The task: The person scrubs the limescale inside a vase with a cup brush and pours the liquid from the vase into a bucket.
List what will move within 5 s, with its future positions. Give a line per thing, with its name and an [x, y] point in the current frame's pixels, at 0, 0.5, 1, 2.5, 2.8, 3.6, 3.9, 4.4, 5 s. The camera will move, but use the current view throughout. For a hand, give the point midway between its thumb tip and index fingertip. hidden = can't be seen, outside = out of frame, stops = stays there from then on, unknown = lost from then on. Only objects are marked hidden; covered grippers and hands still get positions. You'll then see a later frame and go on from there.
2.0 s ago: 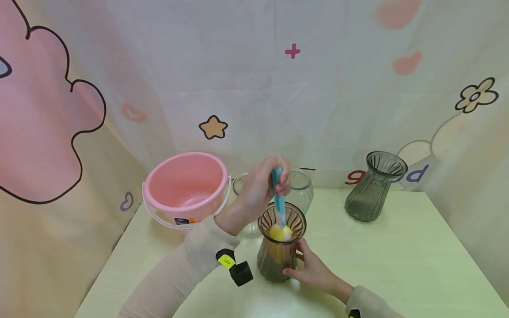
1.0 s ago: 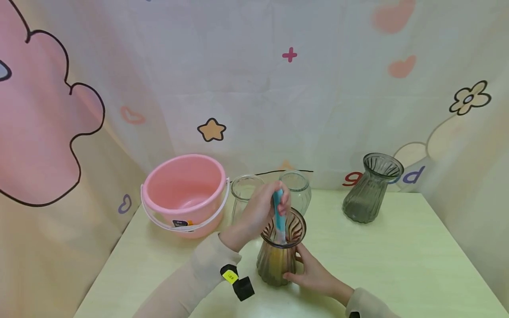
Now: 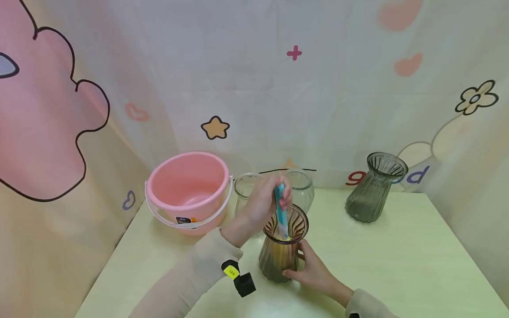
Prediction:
cup brush with teal handle and yellow sponge: [284, 231] [284, 235] [285, 231] [285, 235] [285, 225] [287, 233] [289, 235] [286, 235] [283, 215]
left hand: [283, 186] [287, 198] [286, 188] [287, 197] [284, 181] [290, 192] [295, 199] [290, 197] [280, 169]

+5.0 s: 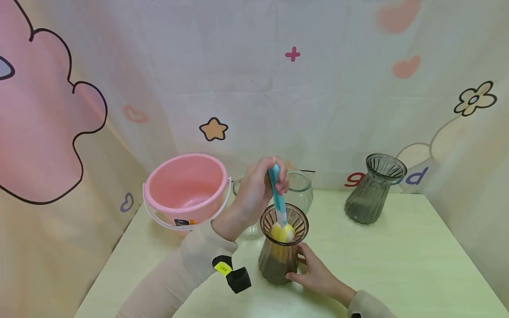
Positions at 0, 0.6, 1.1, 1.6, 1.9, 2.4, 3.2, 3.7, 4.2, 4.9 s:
cup brush with teal handle and yellow sponge: [282, 217] [285, 237] [284, 237] [283, 224] [283, 215] [285, 238] [283, 237] [282, 215] [286, 235] [287, 237]
left hand: [278, 172] [287, 199] [287, 199] [283, 178] [282, 167] [291, 196] [287, 199] [283, 170] [293, 193] [293, 200]

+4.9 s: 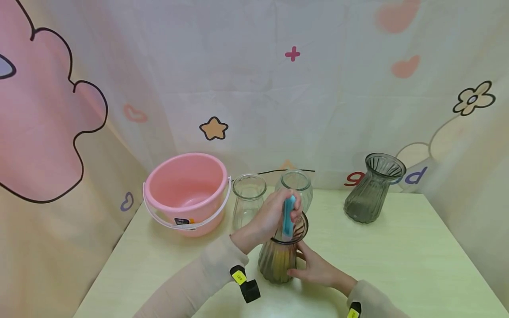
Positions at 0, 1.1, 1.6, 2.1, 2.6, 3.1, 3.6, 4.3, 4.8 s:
cup brush with teal handle and yellow sponge: [287, 236] [286, 234] [285, 236] [285, 235] [282, 216] [285, 237] [284, 237] [280, 217] [283, 236]
left hand: [293, 199] [293, 193] [291, 199] [289, 193] [282, 172] [291, 200] [289, 200] [281, 173] [285, 196]

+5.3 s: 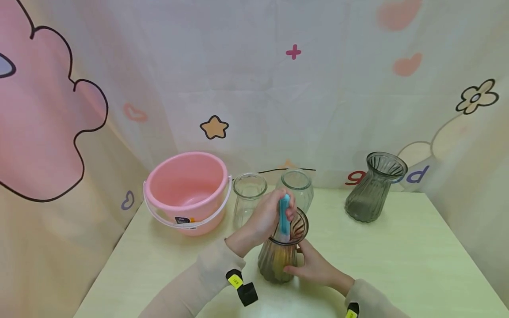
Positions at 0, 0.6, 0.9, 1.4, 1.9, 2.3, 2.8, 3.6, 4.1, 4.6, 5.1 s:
cup brush with teal handle and yellow sponge: [284, 236] [282, 215] [283, 211] [277, 176] [235, 201] [217, 213] [216, 235] [216, 257] [215, 261] stops
left hand: [288, 198] [289, 171] [292, 161] [274, 113] unknown

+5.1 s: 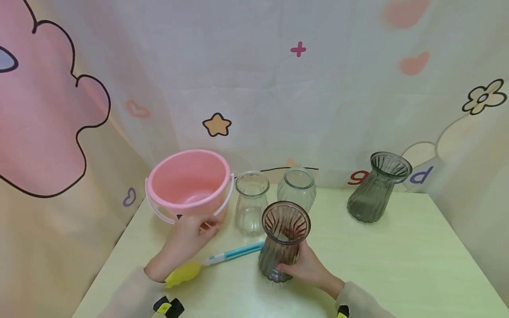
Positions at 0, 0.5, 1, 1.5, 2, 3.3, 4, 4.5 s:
pink-brown ribbed glass vase: [282, 245] [281, 243] [280, 204] [256, 141] [244, 137] [242, 126] [245, 173] [267, 221]
left hand: [222, 221] [172, 194] [158, 185] [158, 185] [160, 183] [164, 172] [243, 185] [267, 222]
right hand: [281, 239] [279, 237] [280, 203] [265, 152] [241, 141] [241, 132] [249, 174] [269, 215]

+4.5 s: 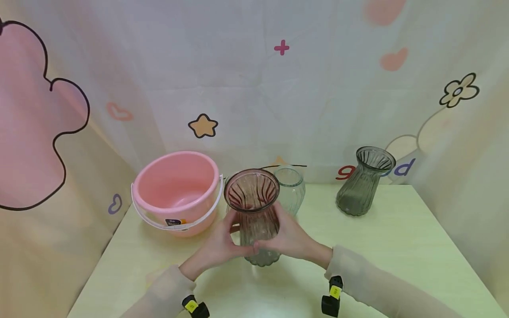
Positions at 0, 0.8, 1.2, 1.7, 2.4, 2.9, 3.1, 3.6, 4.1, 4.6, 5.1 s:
pink-brown ribbed glass vase: [257, 220] [314, 231] [326, 222] [328, 208] [330, 202] stops
gray-green ribbed glass vase: [363, 183] [363, 183] [363, 183] [363, 183] [363, 183] [363, 183] [363, 183] [365, 182] [366, 183] [372, 196] [378, 225]
left hand: [257, 221] [306, 230] [316, 220] [314, 208] [314, 205] [308, 222] [303, 227] [291, 233] [285, 235] [286, 237] [300, 241]
right hand: [258, 215] [309, 228] [322, 219] [325, 203] [327, 196] [347, 197] [360, 191] [361, 175] [362, 174] [371, 184] [370, 213]

